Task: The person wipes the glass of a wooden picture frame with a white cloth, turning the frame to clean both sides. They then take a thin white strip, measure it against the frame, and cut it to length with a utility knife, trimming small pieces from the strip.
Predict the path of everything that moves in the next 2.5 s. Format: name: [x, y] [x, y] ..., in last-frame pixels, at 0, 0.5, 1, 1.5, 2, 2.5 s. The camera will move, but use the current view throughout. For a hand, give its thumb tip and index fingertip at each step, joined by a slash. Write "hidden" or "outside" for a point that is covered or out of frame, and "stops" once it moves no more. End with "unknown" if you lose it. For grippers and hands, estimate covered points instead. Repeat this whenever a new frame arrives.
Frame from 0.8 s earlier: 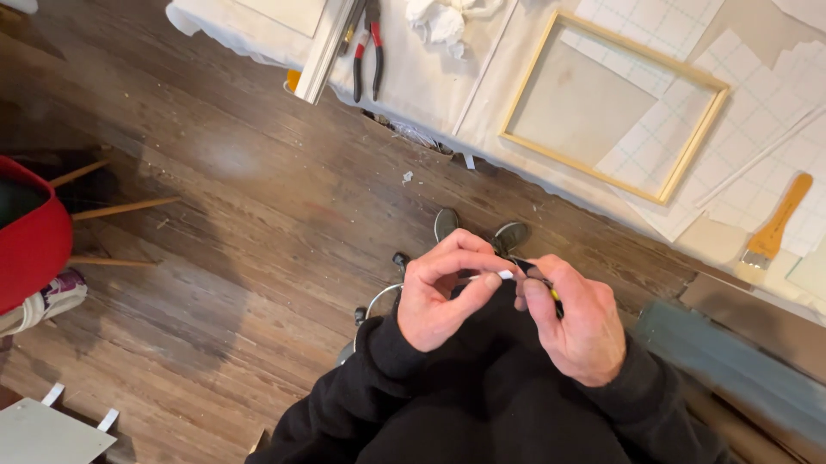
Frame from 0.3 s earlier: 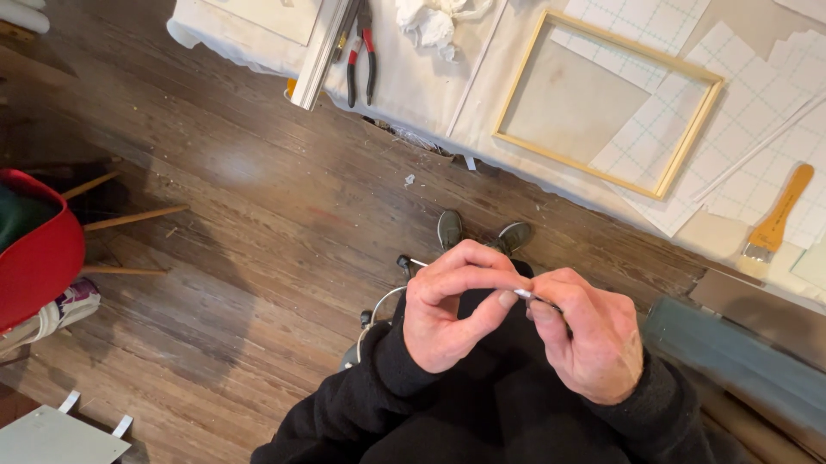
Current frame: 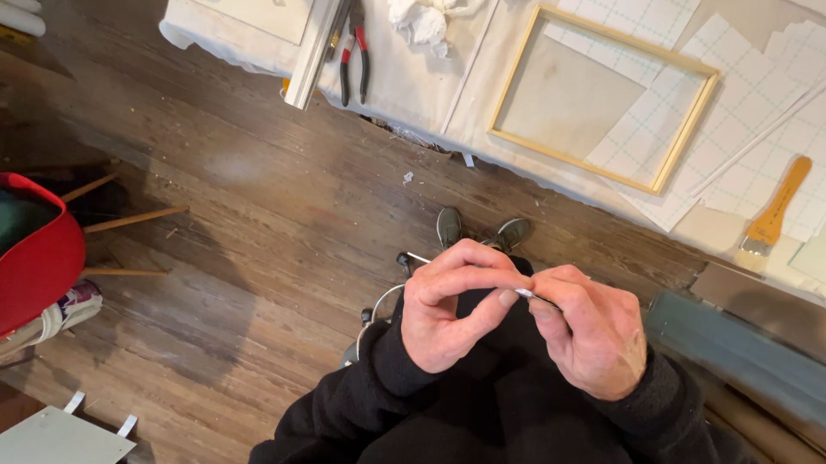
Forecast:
thin white strip: [521, 293] [439, 247] [480, 231] [485, 227] [486, 227] [502, 223]
black and yellow utility knife: [549, 303] [554, 307] [558, 322] [561, 318] [560, 317] [564, 330]
left hand: [510, 297]/[521, 280] [518, 297]/[531, 283] [529, 304]/[538, 293] [535, 303]/[543, 291] [539, 301]/[547, 289] [541, 309]/[552, 300]
right hand: [529, 297]/[535, 286] [532, 298]/[545, 285] [527, 309]/[548, 293] [530, 308]/[553, 293] [528, 306]/[554, 290] [520, 317]/[559, 294]

